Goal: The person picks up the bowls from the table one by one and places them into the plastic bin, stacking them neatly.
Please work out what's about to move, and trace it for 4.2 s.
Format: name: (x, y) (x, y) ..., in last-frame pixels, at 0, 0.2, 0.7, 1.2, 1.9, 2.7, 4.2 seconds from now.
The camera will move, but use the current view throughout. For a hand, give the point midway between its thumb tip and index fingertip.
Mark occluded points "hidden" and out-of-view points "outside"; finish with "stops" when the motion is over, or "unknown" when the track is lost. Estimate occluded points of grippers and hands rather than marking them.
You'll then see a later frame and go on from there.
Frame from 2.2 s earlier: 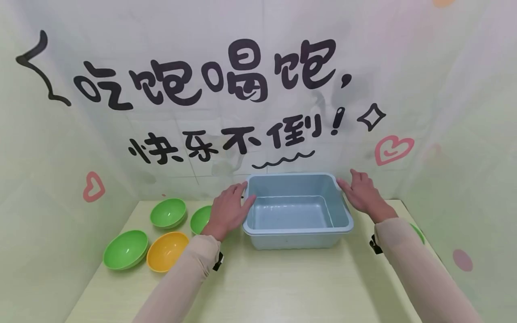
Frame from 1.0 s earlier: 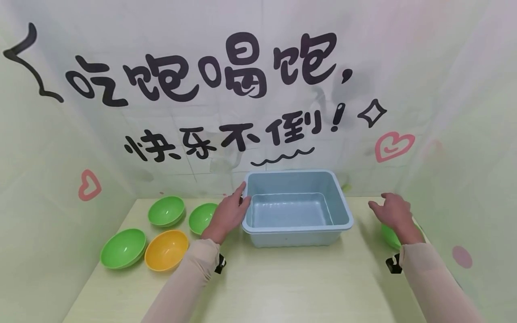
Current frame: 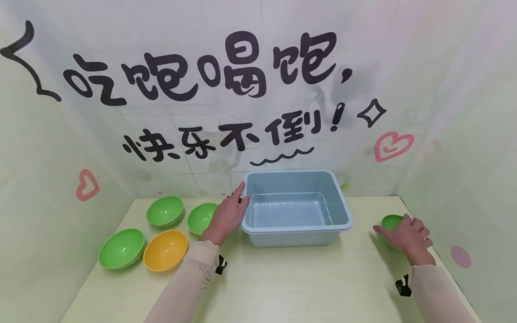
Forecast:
small green bowl: (397, 229) (397, 229) (396, 228) (394, 229) (389, 215) (377, 194) (334, 174)
right hand: (384, 221) (385, 223) (386, 222) (385, 222) (378, 209) (369, 186) (324, 168)

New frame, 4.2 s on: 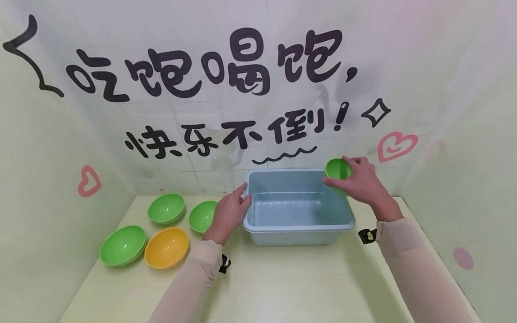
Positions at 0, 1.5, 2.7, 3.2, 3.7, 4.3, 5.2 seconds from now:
small green bowl: (341, 173) (302, 168) (284, 182) (281, 189) (281, 198) (286, 203) (293, 207)
right hand: (327, 167) (287, 168) (270, 185) (268, 193) (267, 203) (274, 205) (280, 209)

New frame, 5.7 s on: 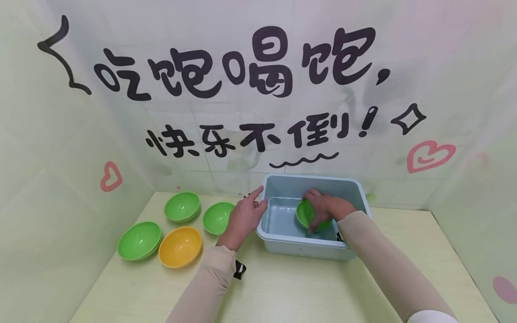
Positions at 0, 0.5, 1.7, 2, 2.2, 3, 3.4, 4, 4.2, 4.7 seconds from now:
left hand: (257, 191) (258, 192) (257, 193) (257, 193) (257, 194) (238, 198) (232, 205) (224, 209) stops
right hand: (298, 216) (298, 216) (301, 217) (301, 212) (300, 209) (301, 193) (316, 190) (341, 192) (345, 192) (350, 202)

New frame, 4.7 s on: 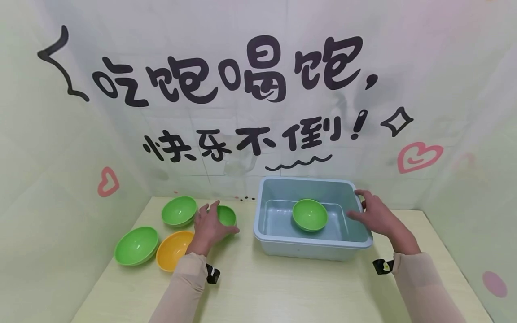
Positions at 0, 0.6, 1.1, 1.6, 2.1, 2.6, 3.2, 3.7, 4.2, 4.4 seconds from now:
small green bowl: (220, 220) (221, 219) (221, 219) (225, 217) (227, 204) (233, 192) (247, 179) (265, 174) (286, 170) (294, 168)
left hand: (220, 214) (220, 215) (219, 215) (223, 212) (225, 197) (232, 185) (246, 173) (262, 169) (286, 166) (293, 166)

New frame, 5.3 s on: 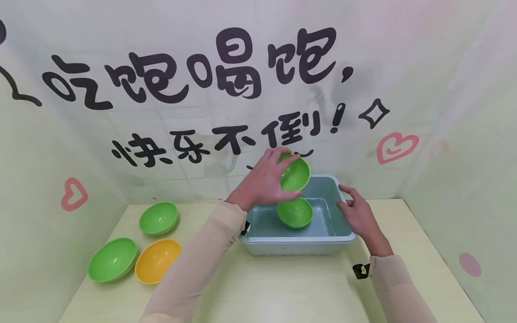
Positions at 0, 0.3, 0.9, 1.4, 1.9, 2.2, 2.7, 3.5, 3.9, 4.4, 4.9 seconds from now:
small green bowl: (292, 173) (296, 177) (300, 186) (301, 193) (300, 197) (299, 199) (297, 201) (295, 209) stops
left hand: (293, 175) (297, 179) (300, 186) (301, 192) (301, 198) (300, 199) (298, 202) (296, 210) (293, 213) stops

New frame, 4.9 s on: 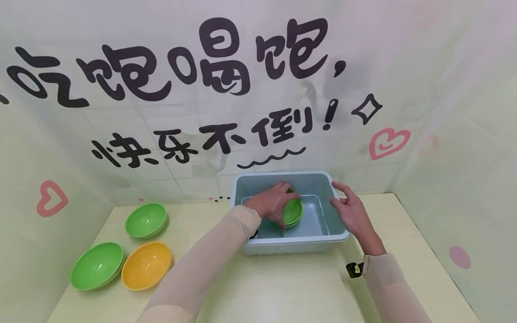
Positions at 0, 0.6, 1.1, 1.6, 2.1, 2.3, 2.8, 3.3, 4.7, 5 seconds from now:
left hand: (287, 214) (287, 216) (289, 216) (293, 200) (288, 185) (284, 180) (267, 175) (243, 174) (171, 214) (162, 227)

